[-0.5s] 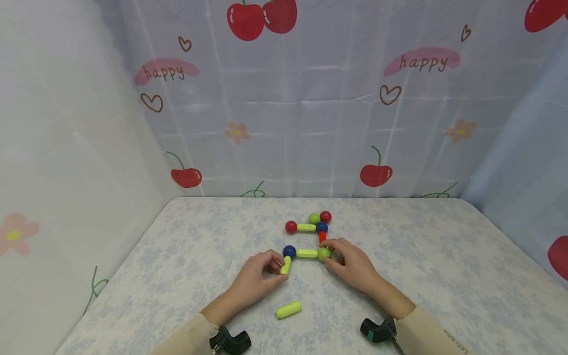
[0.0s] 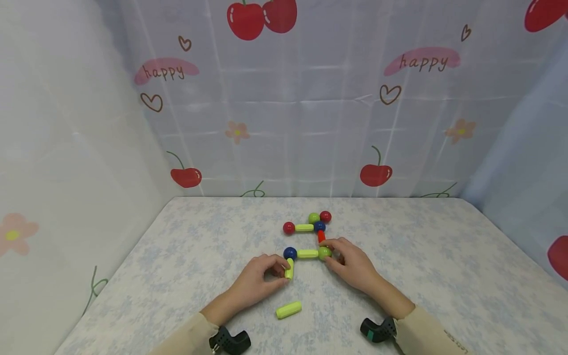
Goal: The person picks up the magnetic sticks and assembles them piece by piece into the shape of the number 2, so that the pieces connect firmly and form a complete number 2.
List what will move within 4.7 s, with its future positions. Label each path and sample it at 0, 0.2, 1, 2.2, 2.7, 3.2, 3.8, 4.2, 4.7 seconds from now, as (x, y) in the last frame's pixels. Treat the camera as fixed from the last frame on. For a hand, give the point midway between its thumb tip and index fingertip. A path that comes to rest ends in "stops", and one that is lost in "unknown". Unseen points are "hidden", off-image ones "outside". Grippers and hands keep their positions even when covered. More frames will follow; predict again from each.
green magnetic ball: (314, 218) (314, 218) (314, 218) (314, 218) (314, 218) (314, 219) (305, 210) (289, 220) (279, 259)
left hand: (292, 275) (293, 276) (292, 272) (314, 208) (319, 216) (317, 218) (310, 208) (294, 217) (282, 256)

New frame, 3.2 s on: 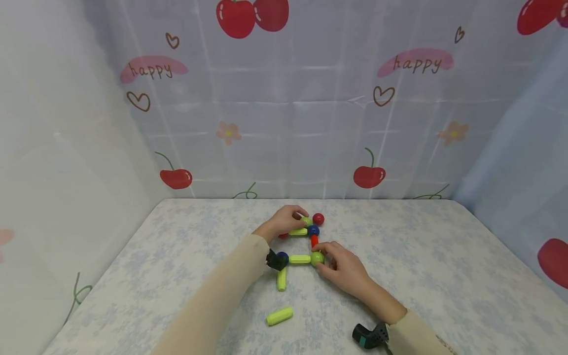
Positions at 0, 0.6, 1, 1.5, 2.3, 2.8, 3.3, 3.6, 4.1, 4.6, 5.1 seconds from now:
green magnetic ball: (306, 222) (298, 213) (281, 224) (270, 264) (274, 293) stops
left hand: (310, 221) (302, 210) (286, 220) (274, 260) (280, 290) stops
right hand: (316, 259) (316, 258) (316, 258) (315, 257) (315, 257) (315, 257) (317, 251) (301, 244) (285, 252) stops

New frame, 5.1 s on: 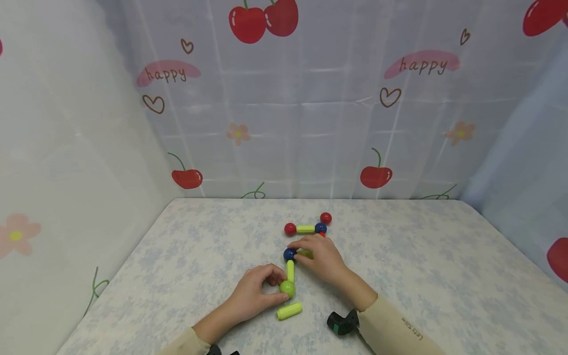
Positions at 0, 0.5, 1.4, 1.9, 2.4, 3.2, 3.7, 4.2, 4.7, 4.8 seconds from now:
lime green magnetic stick: (289, 312) (289, 312) (289, 312) (289, 312) (289, 312) (289, 312) (290, 311) (305, 283) (311, 288) (311, 289)
right hand: (294, 252) (294, 251) (293, 252) (296, 247) (299, 293) (299, 308) (300, 308) (315, 286) (321, 290) (321, 291)

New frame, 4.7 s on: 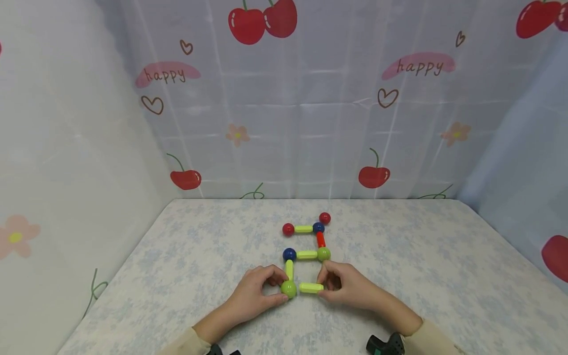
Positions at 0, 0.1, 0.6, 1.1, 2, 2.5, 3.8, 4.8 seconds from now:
red magnetic ball: (325, 218) (325, 218) (325, 218) (325, 218) (325, 218) (325, 218) (327, 221) (330, 285)
right hand: (321, 289) (321, 290) (320, 292) (319, 291) (328, 242) (329, 215) (328, 220) (331, 283)

